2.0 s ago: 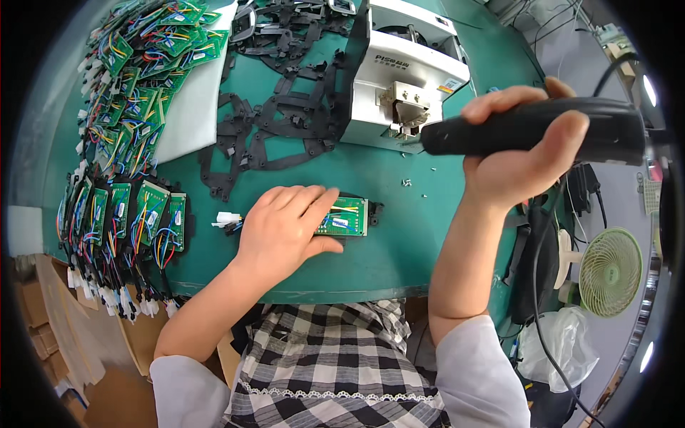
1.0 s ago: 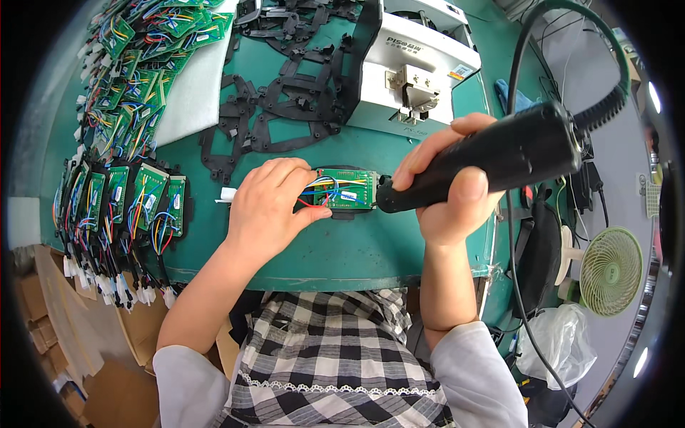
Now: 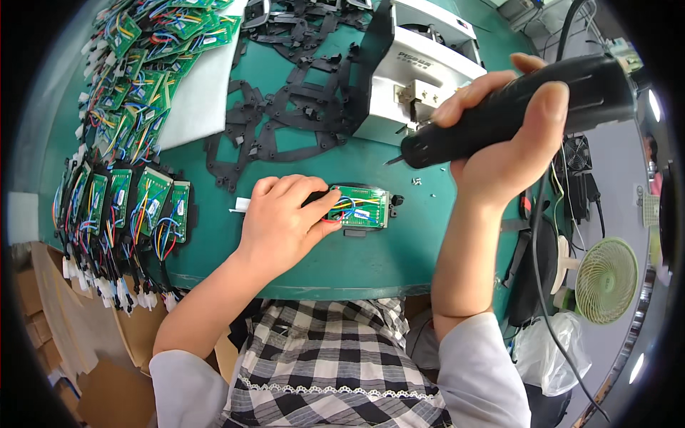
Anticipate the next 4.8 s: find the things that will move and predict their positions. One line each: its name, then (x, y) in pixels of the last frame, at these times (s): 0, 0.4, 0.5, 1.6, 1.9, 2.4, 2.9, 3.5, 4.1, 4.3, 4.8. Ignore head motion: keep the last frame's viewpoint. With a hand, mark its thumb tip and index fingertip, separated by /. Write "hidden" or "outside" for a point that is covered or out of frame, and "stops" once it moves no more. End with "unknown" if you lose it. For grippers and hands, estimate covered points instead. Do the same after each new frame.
black electric screwdriver: (516, 110) (417, 100) (410, 100) (542, 92) (475, 155) (425, 158) (449, 175) (489, 156) (492, 172) (492, 173) (506, 179)
green circuit board on black bracket: (355, 207) (359, 209) (359, 209) (358, 209) (355, 209) (349, 217) (356, 210) (78, 179) (69, 185) stops
left hand: (333, 227)/(335, 198) (333, 227)/(340, 199) (333, 227)/(340, 199) (330, 209)/(333, 196) (330, 205)/(332, 195) (325, 199)/(328, 198) (331, 210)/(335, 187) (75, 194)/(54, 184) (290, 34)/(282, 26) (281, 27)/(253, 24) (221, 56)/(230, 73)
right hand: (553, 88)/(504, 52) (390, 86)/(390, 58) (366, 92)/(376, 62) (558, 60)/(524, 39) (502, 169)/(448, 91) (372, 207)/(380, 114) (494, 185)/(445, 99) (549, 142)/(503, 103) (549, 163)/(511, 118) (548, 168)/(511, 123) (561, 174)/(530, 126)

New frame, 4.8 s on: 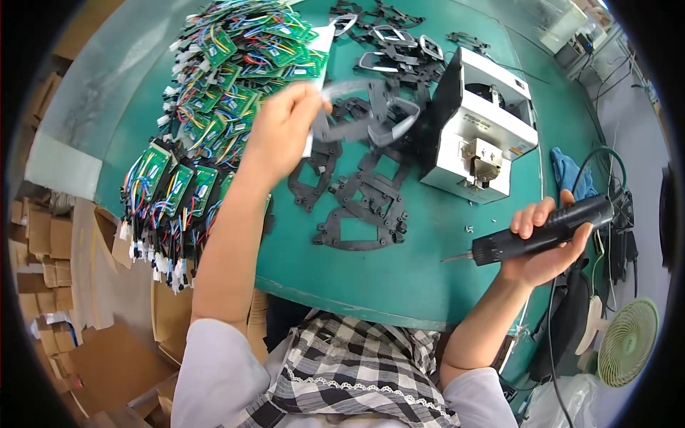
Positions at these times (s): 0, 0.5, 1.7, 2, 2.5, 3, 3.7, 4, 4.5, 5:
black electric screwdriver: (543, 232) (539, 227) (533, 226) (533, 226) (530, 222) (531, 224) (536, 226) (535, 223) (531, 221) (530, 221)
black plastic bracket: (353, 110) (392, 216) (414, 261) stops
green circuit board with wires: hidden hidden hidden hidden (269, 100) (270, 111) (399, 156) (394, 224) (411, 225) (395, 248)
black plastic bracket with silver rim: (394, 120) (383, 109) stops
left hand: (316, 94)/(321, 109) (373, 191)/(372, 208) (231, 36)/outside (229, 24)/(235, 7) (253, 90)/(253, 82) (265, 109)/(259, 91) (360, 152)/(377, 136) (363, 250)/(387, 225) (415, 262)/(399, 220) (364, 247)/(387, 242)
right hand: (590, 230)/(567, 185) (583, 222)/(560, 185) (573, 219)/(552, 192) (572, 219)/(550, 192) (568, 214)/(544, 187) (571, 214)/(548, 189) (576, 217)/(553, 190) (577, 214)/(553, 187) (573, 209)/(547, 183) (571, 208)/(546, 184)

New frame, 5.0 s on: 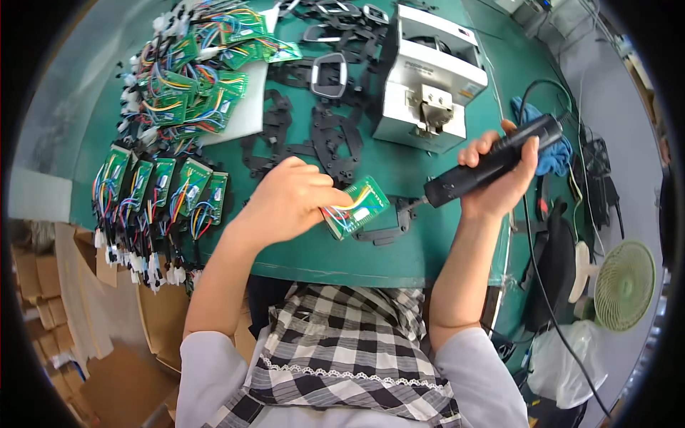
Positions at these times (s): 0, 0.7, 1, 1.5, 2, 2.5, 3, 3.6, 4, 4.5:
black electric screwdriver: (493, 163) (494, 165) (537, 140) (526, 92) (520, 90) (516, 149) (495, 147) (469, 137) (538, 100) (500, 134)
black plastic bracket: (383, 220) (383, 220) (383, 220) (383, 220) (383, 220) (379, 216) (379, 217) (377, 216) (376, 215) (374, 206)
green circuit board with wires: (355, 208) (370, 210) (369, 207) (368, 205) (363, 194) (377, 209) (377, 212) (375, 212) (374, 212) (372, 202)
left hand: (324, 211)/(345, 203) (386, 252)/(364, 208) (353, 236)/(357, 208) (358, 235)/(355, 206) (347, 227)/(337, 197) (353, 233)/(352, 206) (353, 232)/(357, 207) (351, 234)/(356, 205) (350, 235)/(351, 195) (348, 227)/(344, 191)
right hand: (536, 144)/(504, 123) (537, 146)/(504, 126) (587, 136)/(550, 97) (536, 64)/(522, 53) (519, 57)/(512, 50) (548, 129)/(524, 108) (497, 129)/(486, 104) (442, 158)/(434, 109) (565, 72)/(539, 51) (513, 121)/(489, 93)

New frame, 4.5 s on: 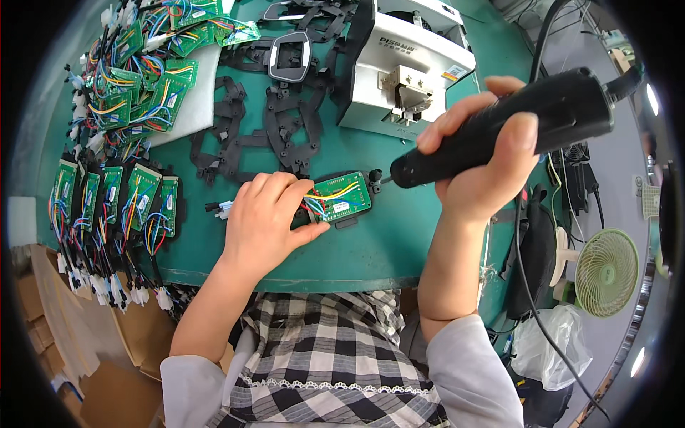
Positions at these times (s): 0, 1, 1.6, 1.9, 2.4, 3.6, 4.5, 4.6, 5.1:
black electric screwdriver: (501, 128) (542, 106) (457, 105) (401, 93) (402, 98) (402, 145) (488, 154) (490, 153) (479, 145)
black plastic bracket: (342, 202) (351, 205) (349, 206) (346, 211) (346, 211) (338, 220) (189, 167) (114, 148) hidden
green circuit board with wires: (340, 197) (348, 202) (349, 202) (348, 204) (349, 206) (339, 212) (216, 150) (135, 126) hidden
left hand: (315, 226)/(307, 187) (324, 228)/(318, 193) (324, 230)/(322, 201) (325, 229)/(322, 204) (322, 227)/(319, 202) (317, 198)/(315, 187) (206, 200)/(177, 188) (137, 184)/(112, 175) (171, 148)/(155, 144)
right hand: (526, 119)/(484, 78) (601, 94)/(549, 50) (474, 91)/(429, 57) (346, 100)/(356, 67) (350, 110)/(361, 64) (356, 196)/(364, 108) (547, 138)/(500, 99) (547, 139)/(501, 101) (539, 131)/(491, 96)

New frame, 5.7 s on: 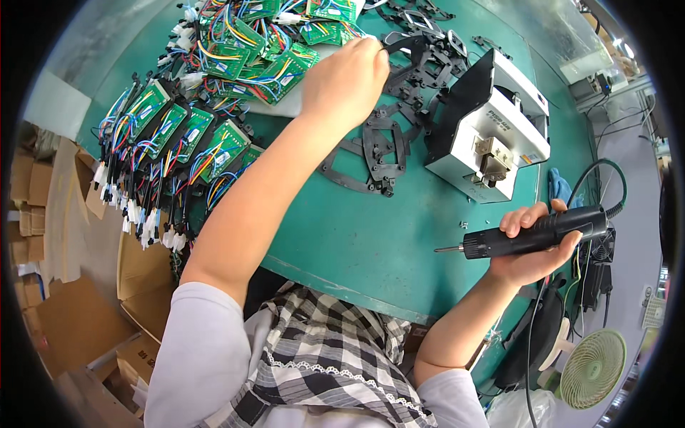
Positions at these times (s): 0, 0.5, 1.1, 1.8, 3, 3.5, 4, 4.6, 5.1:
black electric screwdriver: (535, 234) (540, 235) (539, 237) (594, 195) (529, 199) (525, 201) (588, 180) (528, 213) (540, 208)
black plastic bracket with silver rim: (398, 60) (392, 232) (392, 232) (392, 232) (391, 237) (390, 236) (388, 229) stops
green circuit board with wires: (281, 76) (285, 71) (397, 168) (391, 225) (397, 233) (396, 233) (395, 224) stops
left hand: (382, 70)/(372, 77) (296, 93)/(276, 58) (376, 164)/(405, 118) (373, 246)/(371, 208) (380, 251)/(387, 220) (376, 259)/(384, 218) (366, 249)/(372, 205) stops
right hand: (580, 240)/(558, 198) (584, 243)/(564, 204) (582, 245)/(564, 207) (621, 183)/(604, 158) (534, 190)/(516, 159) (530, 210)/(510, 159) (618, 169)/(596, 140) (534, 219)/(518, 171) (570, 218)/(545, 164)

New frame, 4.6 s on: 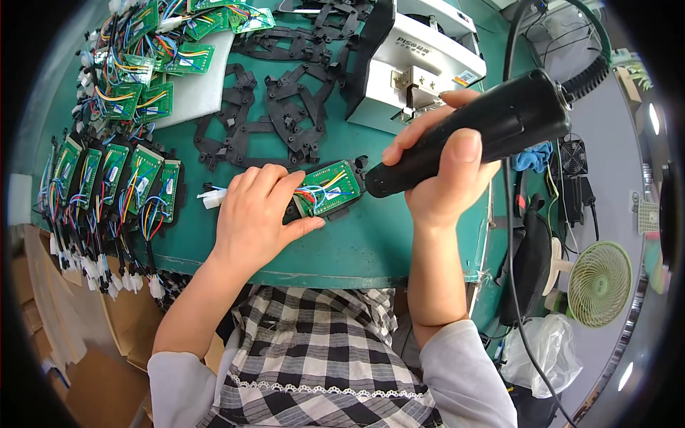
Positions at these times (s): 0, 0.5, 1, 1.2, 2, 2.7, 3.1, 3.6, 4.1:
black electric screwdriver: (469, 135) (484, 125) (525, 89) (464, 95) (439, 89) (541, 101) (579, 133) (540, 76) (466, 145)
black plastic bracket with silver rim: (331, 194) (331, 194) (341, 206) (342, 205) (342, 204) (341, 205) (346, 204) (348, 204) (335, 207)
green circuit board with wires: (329, 188) (328, 190) (338, 202) (339, 200) (339, 200) (339, 200) (344, 199) (346, 201) (332, 202)
left hand: (312, 223)/(298, 176) (311, 224)/(302, 176) (313, 228)/(311, 192) (312, 226)/(312, 194) (317, 224)/(312, 196) (319, 209)/(309, 193) (392, 111)/(382, 99) (327, 212)/(332, 193) (321, 199)/(323, 191)
right hand: (475, 137)/(446, 92) (525, 125)/(478, 76) (564, 54)/(514, 34) (487, 58)/(435, 36) (437, 69)/(406, 40) (597, 87)/(541, 48) (654, 157)/(607, 86) (567, 49)/(524, 34) (518, 166)/(437, 84)

